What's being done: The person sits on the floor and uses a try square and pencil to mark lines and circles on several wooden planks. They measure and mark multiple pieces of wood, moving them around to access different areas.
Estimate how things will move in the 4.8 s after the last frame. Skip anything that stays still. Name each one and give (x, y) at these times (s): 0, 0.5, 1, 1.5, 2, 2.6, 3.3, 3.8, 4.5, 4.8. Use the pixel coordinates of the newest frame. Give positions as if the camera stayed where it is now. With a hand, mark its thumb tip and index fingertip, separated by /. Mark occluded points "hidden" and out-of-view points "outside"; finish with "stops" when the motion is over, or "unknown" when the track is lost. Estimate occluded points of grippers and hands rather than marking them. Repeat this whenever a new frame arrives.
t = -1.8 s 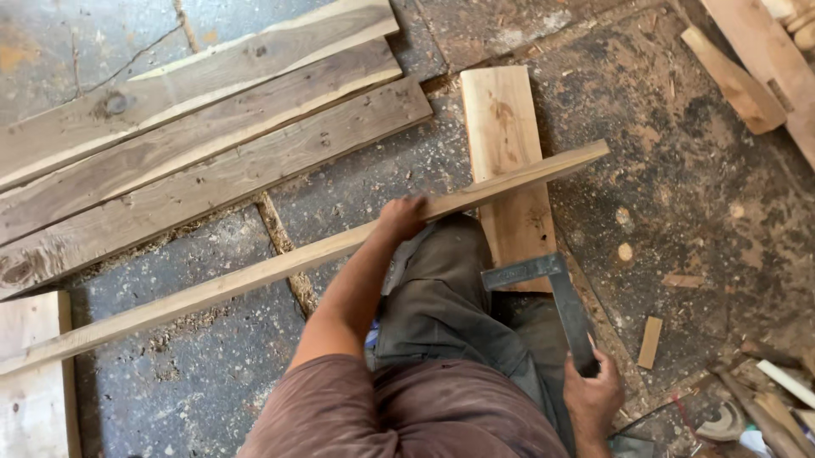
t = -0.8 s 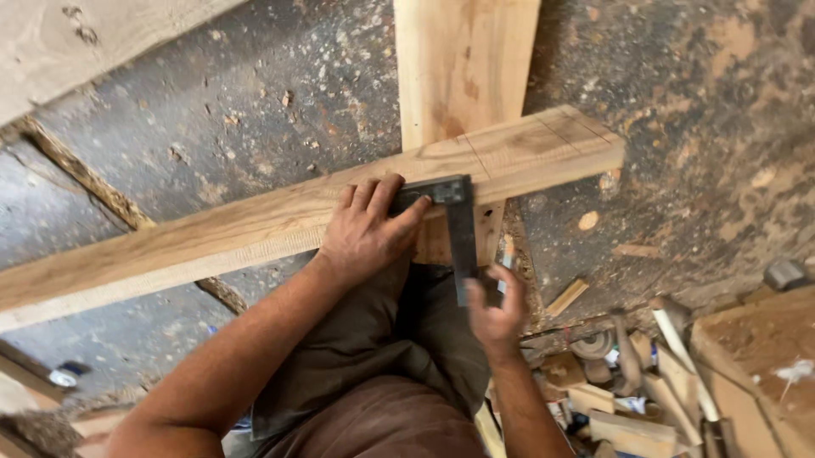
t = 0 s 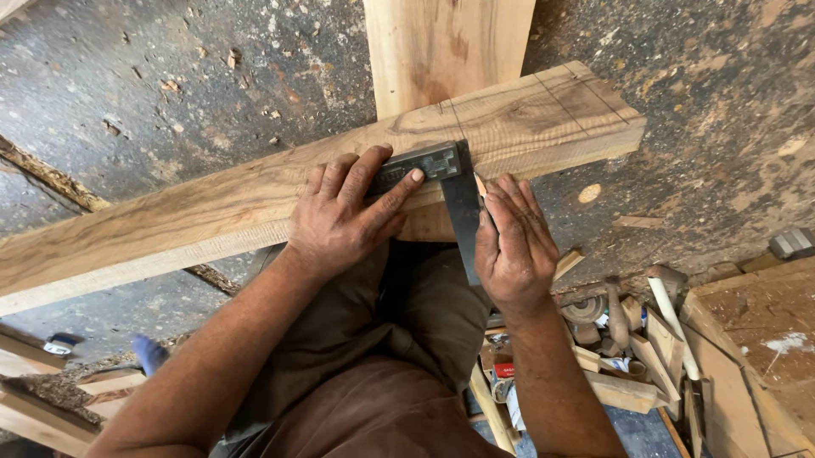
long wooden plank with pencil lines: (166, 234) (164, 238) (196, 257) (231, 245) (256, 232) (241, 246) (99, 381) (56, 268) (62, 264) (92, 270)
metal try square: (456, 178) (454, 181) (468, 184) (557, 153) (561, 149) (561, 141) (634, 290) hidden hidden hidden
pencil: (483, 191) (480, 184) (590, 231) (594, 164) (591, 162) (581, 257) (575, 317) hidden hidden hidden
left hand: (398, 209)/(420, 171) (400, 208)/(420, 171) (423, 214)/(441, 167) (494, 192)/(523, 147) (496, 189)/(531, 146) (492, 188)/(530, 142) (292, 250)/(266, 205) (127, 233)/(121, 210) (134, 256)/(117, 230) (172, 257)/(154, 256)
right hand: (486, 211)/(490, 195) (484, 204)/(489, 188) (584, 225)/(593, 210) (598, 167)/(601, 174) (592, 167)/(599, 170) (585, 211)/(588, 203) (554, 323)/(573, 328) (444, 335)/(455, 333) (390, 236)/(414, 222) (381, 228)/(403, 213)

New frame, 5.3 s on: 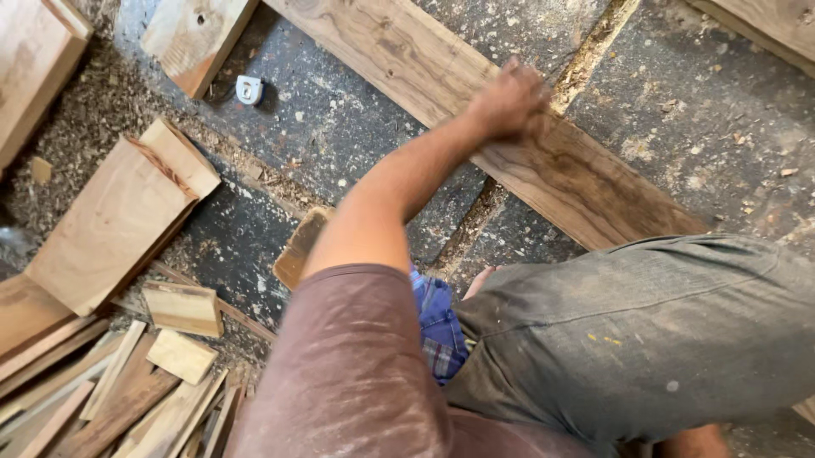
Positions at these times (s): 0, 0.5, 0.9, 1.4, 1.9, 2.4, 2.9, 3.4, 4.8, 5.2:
long wooden plank with pencil lines: (478, 108) (454, 113) (399, 137) (379, 140) (375, 145) (376, 138) (368, 126) (371, 137) (392, 162) (392, 162)
long dark knotty wooden plank: (767, 25) (767, 25) (767, 25) (767, 25) (767, 25) (767, 25) outside outside (592, 72) (598, 101)
pencil: hidden hidden hidden hidden hidden outside outside hidden (743, 198) (776, 213)
left hand: (542, 135)/(547, 102) (506, 75)/(480, 89) (478, 123)/(460, 135) (482, 135)/(455, 140) (481, 148)/(452, 152) (474, 127)/(458, 133) (478, 135)/(464, 133) (476, 131)/(461, 133) (543, 7)/(499, 18) (539, 79)/(510, 82)
right hand: (657, 321)/(673, 326) (653, 319)/(670, 322) (663, 297)/(682, 297) (655, 268)/(673, 263) (638, 266)/(657, 253) (655, 14)/outside outside (656, 28)/outside (696, 228)/(725, 198) (718, 247)/(751, 210)

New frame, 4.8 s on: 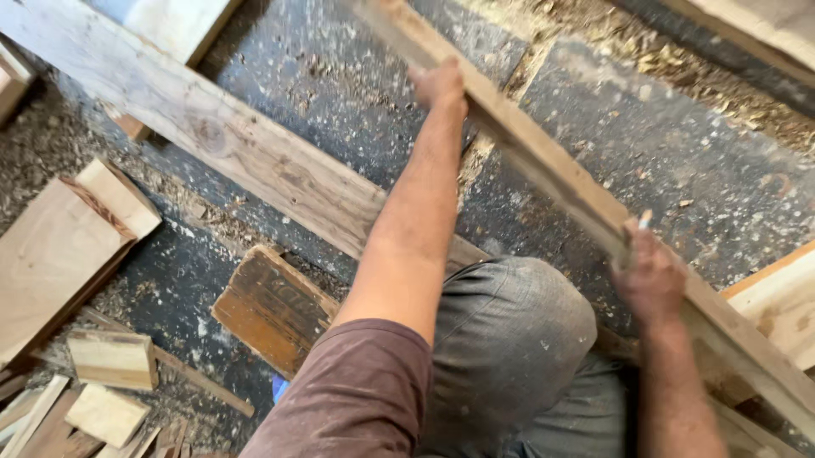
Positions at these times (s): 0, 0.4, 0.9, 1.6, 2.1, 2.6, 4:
long dark knotty wooden plank: (490, 112) (505, 136) (475, 134) (422, 164) (422, 204) (458, 202) (423, 185)
pencil: (643, 224) (673, 237) (660, 191) (619, 224) hidden hidden hidden
left hand: (454, 57)/(420, 67) (461, 119)/(439, 123) (543, 120)/(526, 102) (495, 167)/(461, 171) (457, 182)/(438, 177) (436, 162)/(420, 167) (416, 147)/(398, 151)
right hand: (609, 252)/(628, 224) (632, 270)/(652, 235) (620, 210)/(651, 193) (580, 249)/(607, 236) (549, 264)/(572, 250) (559, 240)/(573, 241) (545, 227)/(558, 244)

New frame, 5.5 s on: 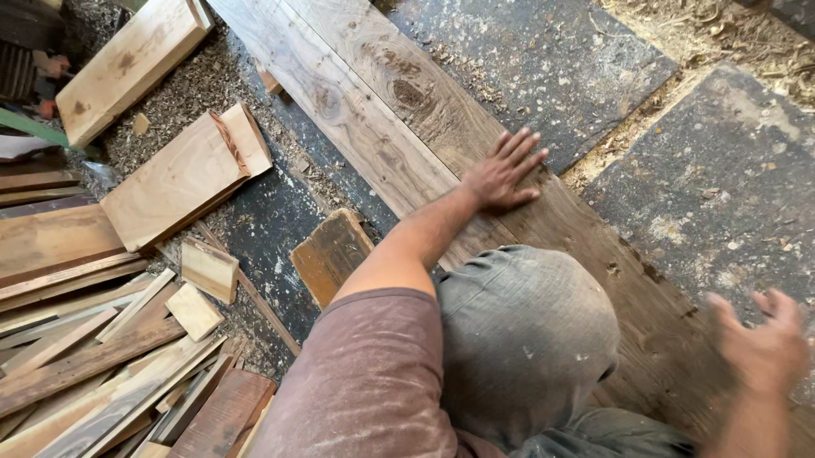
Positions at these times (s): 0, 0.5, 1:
left hand: (540, 191)/(545, 145) (506, 237)/(516, 200) (500, 235)/(511, 199)

